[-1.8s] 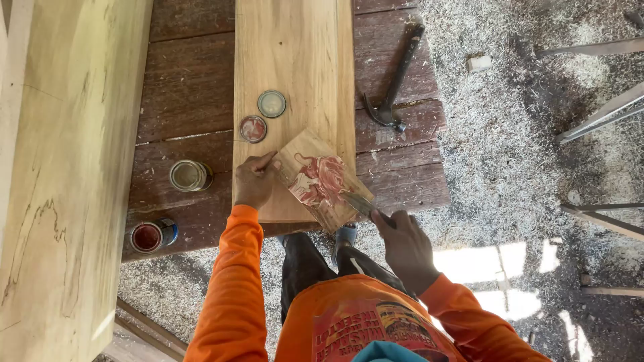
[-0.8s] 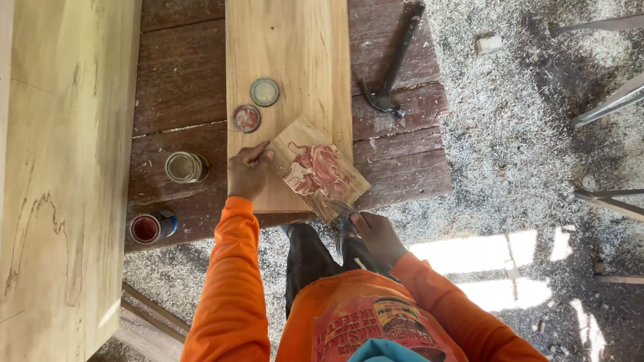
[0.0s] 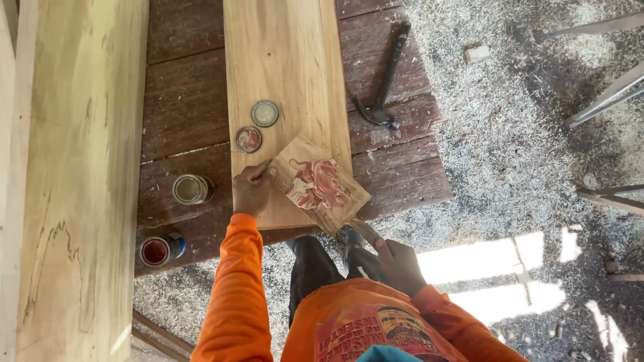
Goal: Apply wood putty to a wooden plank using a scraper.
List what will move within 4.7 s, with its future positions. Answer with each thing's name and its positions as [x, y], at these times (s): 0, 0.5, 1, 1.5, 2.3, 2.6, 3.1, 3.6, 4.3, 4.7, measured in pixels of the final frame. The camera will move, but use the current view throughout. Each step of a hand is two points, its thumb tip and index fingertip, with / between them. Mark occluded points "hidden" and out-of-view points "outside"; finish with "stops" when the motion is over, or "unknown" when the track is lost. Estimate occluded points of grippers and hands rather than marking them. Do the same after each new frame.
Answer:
metal scraper with dark handle: [368, 233] [364, 232] [355, 229] [367, 218] [383, 230] [398, 222] [374, 230] [342, 242] [190, 219] [195, 213]
yellow-label can of cream putty: [192, 189] [192, 189] [192, 189] [192, 189] [192, 189] [192, 189] [192, 189] [192, 189] [179, 204] [183, 212]
left hand: [273, 170]/[270, 160] [276, 169]/[273, 158] [279, 165]/[278, 154] [278, 167]/[276, 156] [271, 169]/[269, 159] [270, 180]/[263, 171] [233, 215]/[230, 207] [190, 204]/[171, 196] [195, 214]/[168, 184] [197, 224]/[173, 190]
right hand: [377, 241]/[380, 254] [373, 240]/[372, 255] [365, 245]/[363, 245] [375, 229]/[373, 224] [387, 246]/[393, 232] [403, 237]/[407, 231] [372, 241]/[373, 224] [343, 268]/[345, 255] [202, 229]/[208, 225] [204, 222]/[212, 226]

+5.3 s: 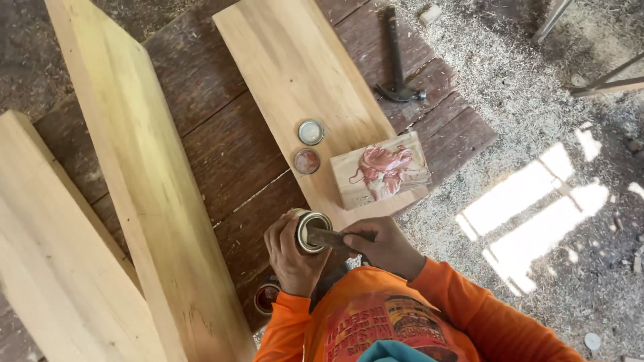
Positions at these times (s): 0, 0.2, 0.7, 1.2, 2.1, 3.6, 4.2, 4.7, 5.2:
metal scraper with dark handle: [330, 238] [343, 234] [358, 229] [346, 225] [356, 233] [353, 229] [323, 230] [322, 229] [430, 184]
yellow-label can of cream putty: [313, 232] [316, 224] [311, 221] [325, 229] [305, 218] [311, 228] [297, 226] stops
red-stained can lid: [306, 161] [306, 161] [306, 161] [306, 161] [306, 161] [306, 161] [306, 161] [306, 161] [324, 164]
left hand: [330, 236]/[298, 215] [336, 229]/[299, 207] [325, 229]/[294, 207] [336, 230]/[311, 209] [329, 219]/[283, 205] [328, 237]/[295, 215] [310, 264]/[270, 251] [265, 286]/[237, 279] [336, 175]/[309, 150]
right hand: [349, 241]/[344, 239] [365, 239]/[358, 240] [383, 235]/[377, 231] [363, 229]/[365, 228] [377, 240]/[369, 235] [373, 232]/[372, 230] [336, 238]/[334, 225] [344, 237]/[344, 236] [439, 196]/[443, 188]

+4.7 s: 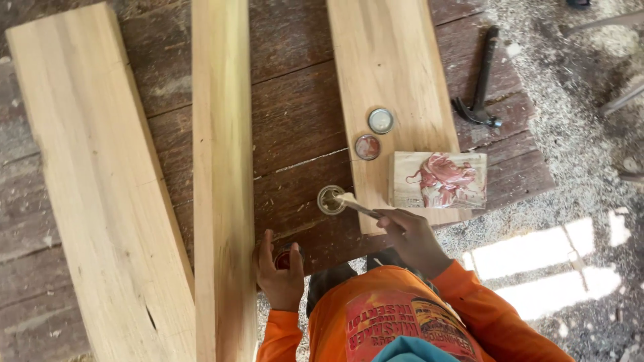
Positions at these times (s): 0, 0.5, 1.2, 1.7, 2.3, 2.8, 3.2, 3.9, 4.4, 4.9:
metal scraper with dark handle: [363, 209] [482, 201] [471, 200] [480, 200] [474, 206] [470, 198] [465, 196] [481, 198] [472, 200] [472, 195]
blue-label can of red putty: [284, 261] [284, 261] [284, 261] [286, 243] [290, 219] [283, 256] [285, 258] [301, 158] [306, 149] [306, 149]
red-stained can lid: [367, 147] [380, 148] [316, 162] [313, 155] [293, 214] [278, 261] [284, 261] [304, 154] [304, 149] [304, 149]
cream-stained can lid: [380, 121] [380, 121] [380, 121] [380, 121] [380, 121] [380, 121] [380, 121] [380, 121] [380, 121] [370, 109]
left hand: [293, 245]/[268, 230] [387, 163]/[371, 129] [318, 172]/[292, 156] [327, 165]/[299, 143] [268, 219]/[306, 202] [291, 263]/[264, 253] [305, 262]/[266, 246] [317, 153]/[297, 144] [348, 112]/[327, 94] [377, 118]/[365, 96]
right hand: [384, 223]/[382, 222] [489, 215]/[494, 208] [478, 221]/[475, 204] [487, 221]/[495, 196] [480, 222]/[483, 202] [478, 214]/[480, 196] [471, 213]/[472, 193] [487, 218]/[486, 201] [479, 217]/[479, 202] [482, 213]/[477, 199]

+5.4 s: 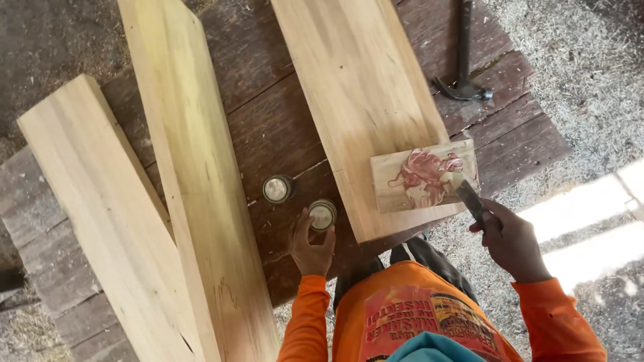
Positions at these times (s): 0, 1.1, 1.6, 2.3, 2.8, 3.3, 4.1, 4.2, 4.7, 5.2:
metal scraper with dark handle: [472, 202] [471, 197] [476, 200] [471, 197] [471, 197] [461, 194] [418, 212] [414, 215] [379, 196] [409, 196]
yellow-label can of cream putty: [322, 217] [322, 217] [322, 217] [322, 217] [278, 217] [270, 223] [355, 172] [436, 130] [485, 98] [557, 84]
blue-label can of red putty: [279, 189] [279, 189] [277, 204] [277, 213] [277, 213] [281, 218] [389, 154] [463, 126] [499, 112] [528, 100]
red-stained can lid: [276, 189] [276, 189] [273, 207] [275, 214] hidden hidden hidden hidden hidden hidden
cream-stained can lid: [321, 215] [321, 211] [321, 211] [321, 211] [271, 221] [264, 224] [346, 177] [431, 128] [484, 94] [571, 76]
left hand: [330, 228]/[314, 216] [317, 178]/[294, 153] [294, 203]/[260, 190] [310, 223]/[260, 200] [289, 216]/[257, 202] [291, 219]/[264, 218] [390, 175]/[362, 150] [468, 143]/[444, 108] [510, 105]/[492, 84] [566, 140]/[531, 108]
right hand: [485, 215]/[477, 200] [485, 216]/[479, 203] [489, 216]/[484, 202] [486, 212]/[479, 198] [484, 209]/[477, 193] [473, 206]/[469, 188] [429, 228]/[424, 232] [422, 231]/[423, 239] [428, 232]/[427, 234] [464, 183]/[462, 180]

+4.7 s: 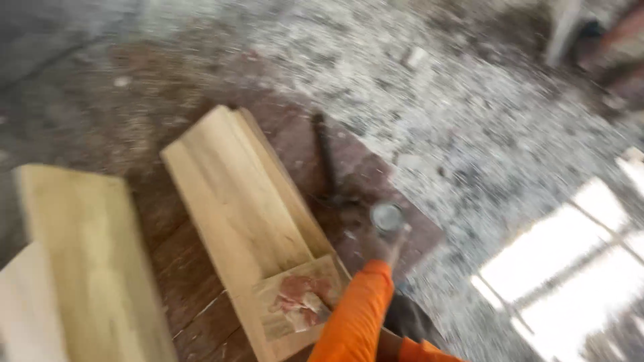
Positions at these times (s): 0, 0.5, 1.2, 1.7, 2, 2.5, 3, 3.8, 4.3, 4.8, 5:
metal scraper with dark handle: [322, 312] [338, 317] [369, 327] [336, 338] [377, 319] [358, 302] [339, 307] [341, 334] [356, 303] [367, 335] [348, 342]
yellow-label can of cream putty: [385, 221] [423, 218] stops
blue-label can of red putty: [374, 250] [415, 226] stops
cream-stained can lid: [386, 216] [429, 213] stops
left hand: [408, 226]/[389, 208] [395, 300]/[369, 264] [306, 342]/[282, 278] [315, 342]/[283, 279] [318, 342]/[280, 282] [318, 339]/[280, 279] [320, 342]/[283, 281] [318, 347]/[283, 283] stops
right hand: [372, 350]/[373, 351] [386, 302]/[386, 298] [380, 351]/[382, 347] [347, 356]/[349, 353] [387, 331]/[387, 326] [368, 319]/[357, 302] [349, 320]/[350, 311] [332, 348]/[331, 336] [357, 329]/[362, 316] [378, 341]/[375, 347] [357, 346]/[357, 357]

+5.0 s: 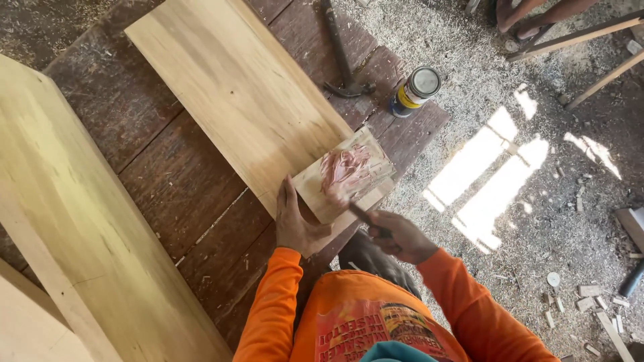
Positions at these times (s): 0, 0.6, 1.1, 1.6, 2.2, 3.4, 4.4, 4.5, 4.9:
metal scraper with dark handle: [362, 214] [369, 187] [359, 188] [375, 159] [374, 195] [375, 179] [378, 205] [367, 208] [366, 218]
right hand: [373, 213]/[373, 224] [375, 195]/[372, 191] [370, 196]/[369, 186] [382, 179]/[378, 177] [384, 203]/[379, 193] [384, 190]/[377, 187] [388, 204]/[390, 211] [376, 207]/[377, 217] [379, 218]/[377, 226]

